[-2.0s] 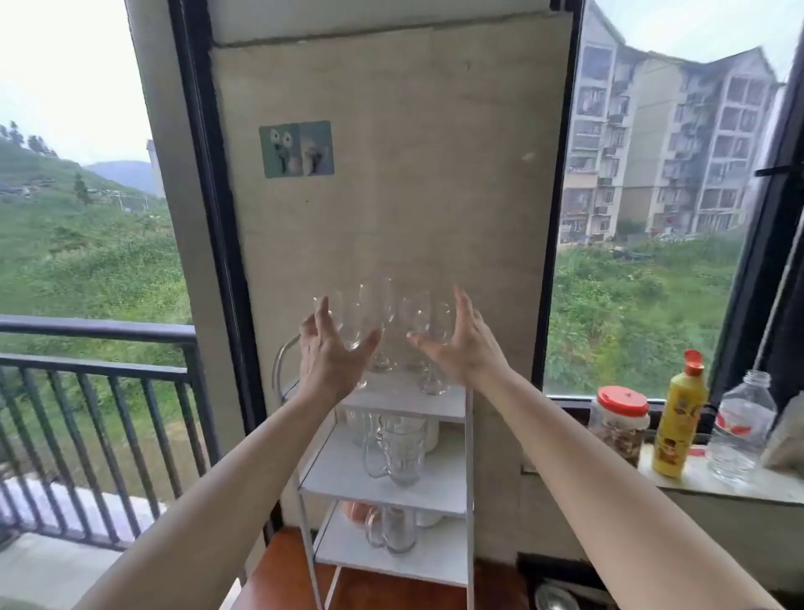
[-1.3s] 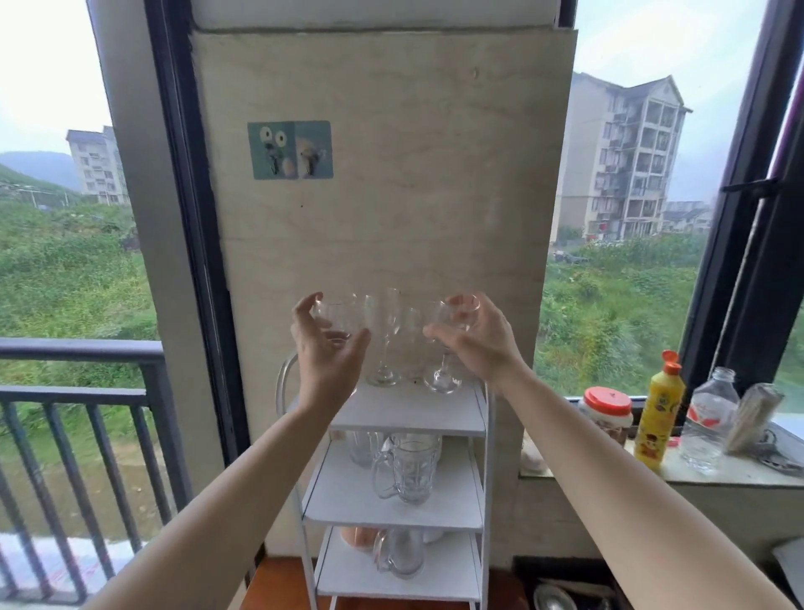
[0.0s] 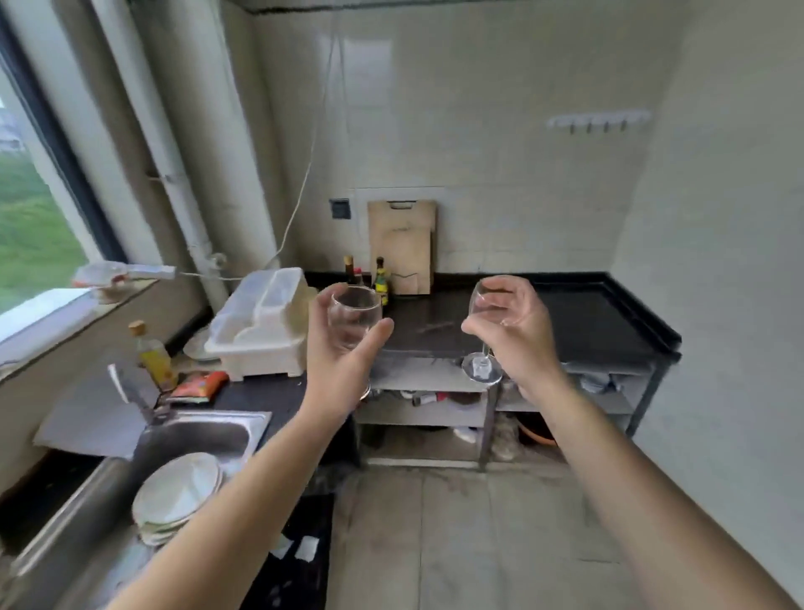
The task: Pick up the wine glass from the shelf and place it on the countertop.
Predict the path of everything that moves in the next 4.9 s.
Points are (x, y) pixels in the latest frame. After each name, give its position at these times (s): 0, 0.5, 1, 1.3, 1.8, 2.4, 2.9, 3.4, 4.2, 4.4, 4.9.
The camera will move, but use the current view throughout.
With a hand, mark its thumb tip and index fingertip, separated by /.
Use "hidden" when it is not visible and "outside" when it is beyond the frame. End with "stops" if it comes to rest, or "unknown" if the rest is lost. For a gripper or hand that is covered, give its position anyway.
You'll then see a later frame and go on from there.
small wine glass: (356, 330) (512, 264) (555, 193) (578, 200) (596, 216) (584, 262) (585, 265) (586, 262) hidden hidden hidden
small wine glass: (490, 325) (607, 274) (624, 206) (633, 209) (630, 218) (607, 263) (604, 268) (605, 263) hidden hidden hidden
left hand: (388, 325)/(353, 289) (533, 263)/(515, 238) (571, 188)/(557, 175) (588, 192)/(577, 186) (604, 215)/(593, 207) (589, 262)/(577, 257) (590, 267)/(581, 261) (587, 259)/(574, 253) (494, 187)/(474, 179) (469, 198)/(439, 191) (376, 341)/(312, 351)
right hand: (464, 322)/(478, 286) (589, 272)/(601, 249) (610, 203)/(621, 188) (620, 204)/(632, 193) (621, 214)/(627, 210) (601, 266)/(605, 255) (597, 269)/(605, 264) (605, 263)/(608, 256) (517, 180)/(512, 171) (477, 190)/(465, 177) (339, 312)/(302, 273)

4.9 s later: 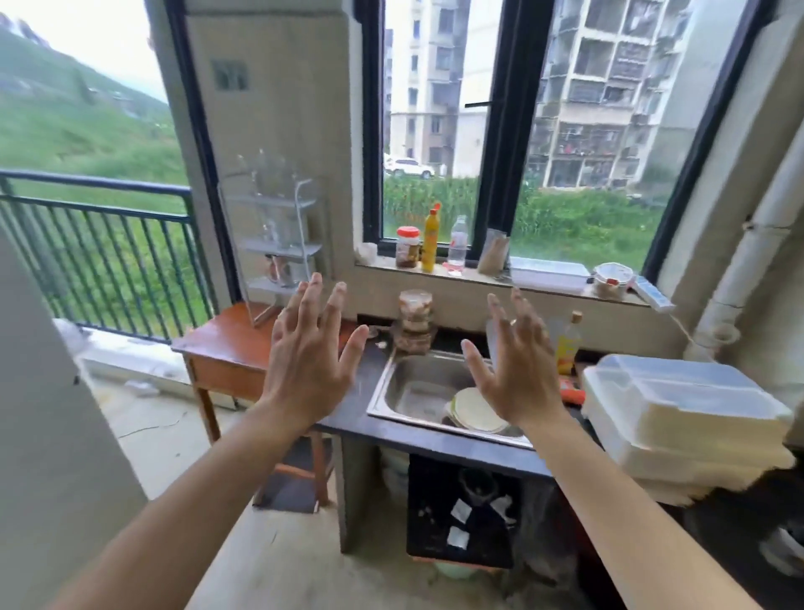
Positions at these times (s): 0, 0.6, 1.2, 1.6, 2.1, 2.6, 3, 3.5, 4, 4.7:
small wine glass: hidden hidden (251, 176) (251, 176) (251, 176) (236, 161) (229, 160) (290, 166) (428, 229) outside
small wine glass: hidden hidden (291, 178) (291, 178) (291, 178) (280, 163) (271, 159) (327, 181) (476, 302) hidden
left hand: (361, 328)/(339, 288) (256, 256)/(239, 232) (233, 190)/(220, 173) (241, 164)/(232, 150) (259, 164)/(249, 151) (240, 151)/(225, 139) (232, 152)/(222, 142) (294, 161)/(292, 146) (429, 229)/(444, 201) outside
right hand: (467, 345)/(493, 301) (314, 256)/(329, 229) (280, 191)/(293, 170) (273, 164)/(288, 146) (281, 166)/(304, 153) (268, 155)/(287, 147) (262, 153)/(273, 145) (315, 169)/(335, 163) (458, 273)/(501, 269) unknown

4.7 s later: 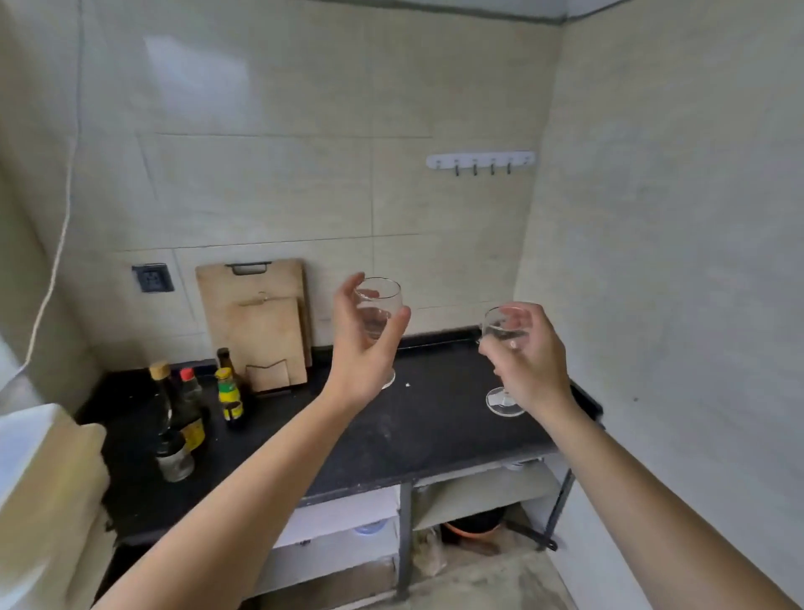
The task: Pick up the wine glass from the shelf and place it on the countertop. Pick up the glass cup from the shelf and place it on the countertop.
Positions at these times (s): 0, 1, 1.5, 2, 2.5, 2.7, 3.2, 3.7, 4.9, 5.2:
small wine glass: (379, 321) (491, 263) (458, 284) (451, 316) (451, 322) (452, 323) (454, 326) (454, 326) hidden hidden
small wine glass: (505, 352) (547, 271) (499, 288) (473, 317) (469, 321) (470, 321) (472, 321) (472, 321) hidden hidden
left hand: (401, 310)/(367, 276) (501, 252)/(482, 242) (465, 281)/(452, 271) (456, 315)/(445, 307) (455, 322)/(445, 314) (455, 325)/(446, 316) (454, 316)/(442, 308) (432, 241)/(420, 231) unknown
right hand: (481, 340)/(495, 312) (536, 265)/(542, 252) (491, 280)/(497, 277) (469, 318)/(470, 311) (467, 323)/(469, 312) (469, 321)/(472, 310) (477, 318)/(473, 301) (462, 239)/(461, 234) unknown

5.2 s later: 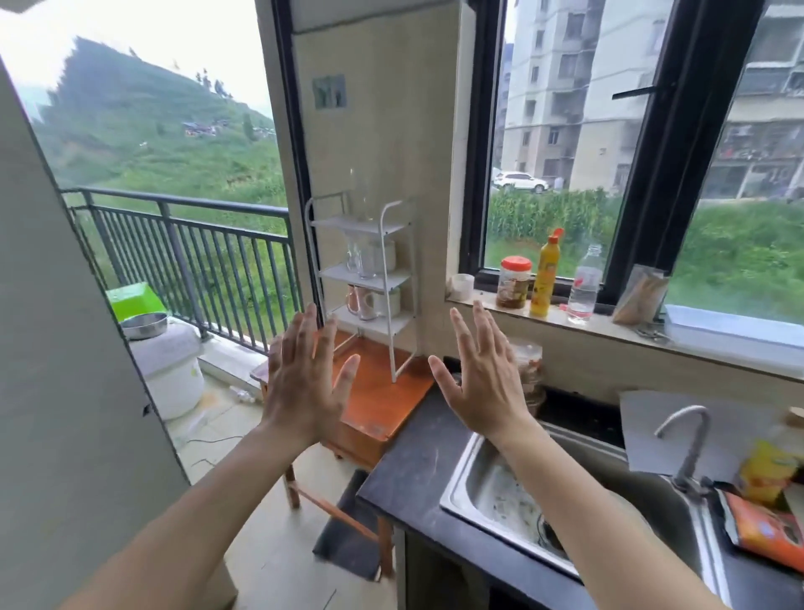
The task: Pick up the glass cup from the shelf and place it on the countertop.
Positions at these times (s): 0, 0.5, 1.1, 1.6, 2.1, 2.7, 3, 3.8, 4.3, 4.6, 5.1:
ribbed glass cup: hidden (354, 257) (354, 257) (354, 257) (353, 259) (334, 252) (330, 254) (383, 298) outside hidden hidden
patterned glass mug: (368, 258) (368, 258) (368, 258) (368, 258) (363, 260) (361, 260) (361, 265) (421, 331) outside hidden hidden
left hand: (352, 358)/(330, 315) (340, 255)/(323, 234) (325, 254)/(321, 243) (340, 242)/(346, 245) (341, 243)/(343, 251) (328, 247)/(330, 262) (322, 249)/(323, 263) (369, 294)/(362, 314) outside unknown
right hand: (434, 360)/(458, 312) (396, 260)/(412, 230) (348, 260)/(356, 239) (354, 259)/(369, 251) (356, 260)/(366, 241) (357, 264)/(370, 240) (359, 267)/(372, 255) (412, 334)/(433, 324) outside unknown

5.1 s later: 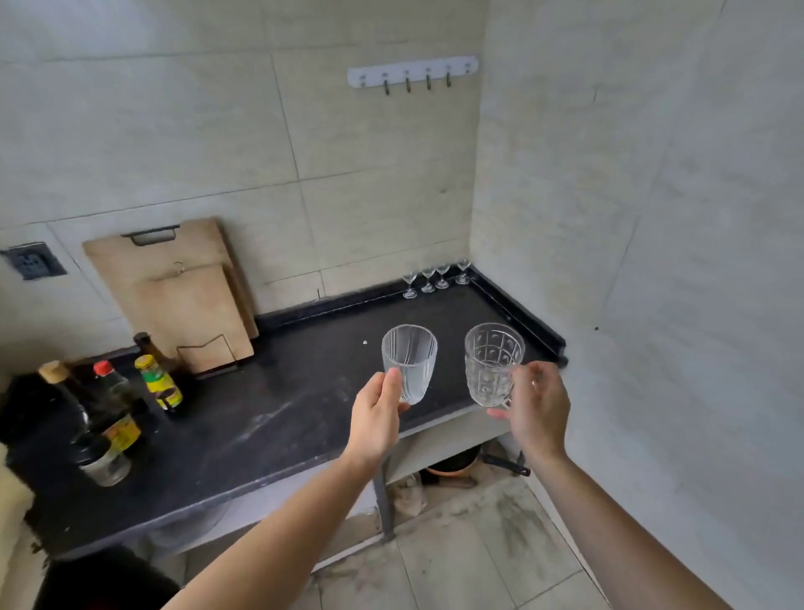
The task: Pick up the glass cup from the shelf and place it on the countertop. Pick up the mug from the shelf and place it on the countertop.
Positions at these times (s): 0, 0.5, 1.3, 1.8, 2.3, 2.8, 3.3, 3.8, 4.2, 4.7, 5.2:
ribbed glass cup: (410, 362) (442, 278) (443, 275) (447, 286) stops
patterned glass mug: (494, 363) (503, 270) (479, 265) (472, 272) stops
left hand: (392, 368)/(394, 399) (436, 274)/(441, 293) (440, 271)/(444, 283) (447, 282)/(452, 291) (450, 278)/(455, 286) (432, 244)/(426, 246) (345, 220)/(316, 208) (129, 389)/(11, 394) unknown
right hand: (516, 368)/(513, 377) (520, 265)/(517, 274) (496, 259)/(489, 263) (486, 267)/(482, 272) (483, 273)/(479, 276) (482, 246)/(479, 251) (373, 212)/(369, 193) (182, 311)/(144, 266) unknown

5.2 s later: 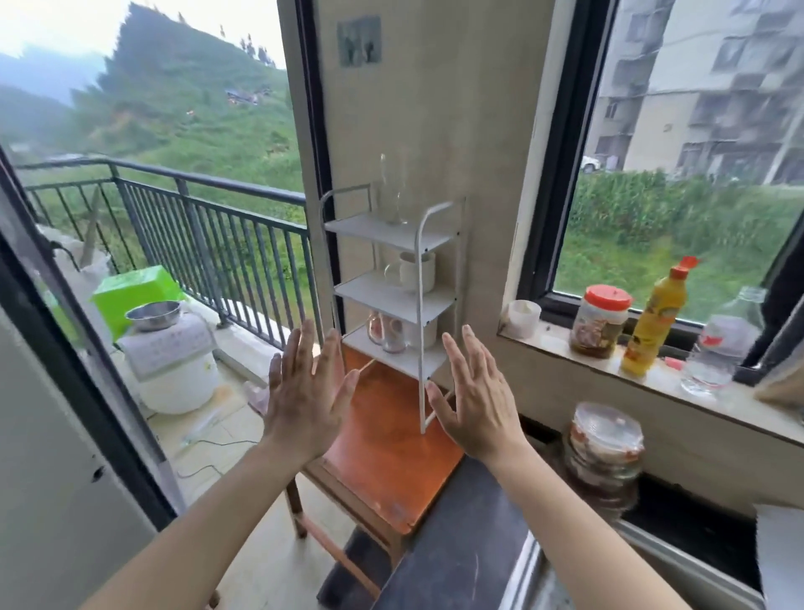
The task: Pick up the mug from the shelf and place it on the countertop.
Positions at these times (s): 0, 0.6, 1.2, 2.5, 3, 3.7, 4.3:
pink ceramic mug: (377, 327) (377, 327) (377, 327) (350, 342) (391, 422) hidden hidden
smooth clear glass mug: (393, 335) (393, 335) (388, 339) (384, 354) (426, 466) hidden hidden
left hand: (350, 371)/(329, 327) (322, 330)/(324, 313) (338, 326)/(347, 315) (332, 334)/(335, 345) (356, 414)/(360, 427) unknown
right hand: (432, 382)/(450, 335) (370, 344)/(386, 335) (360, 328)/(372, 333) (370, 360)/(369, 365) (391, 476)/(377, 489) unknown

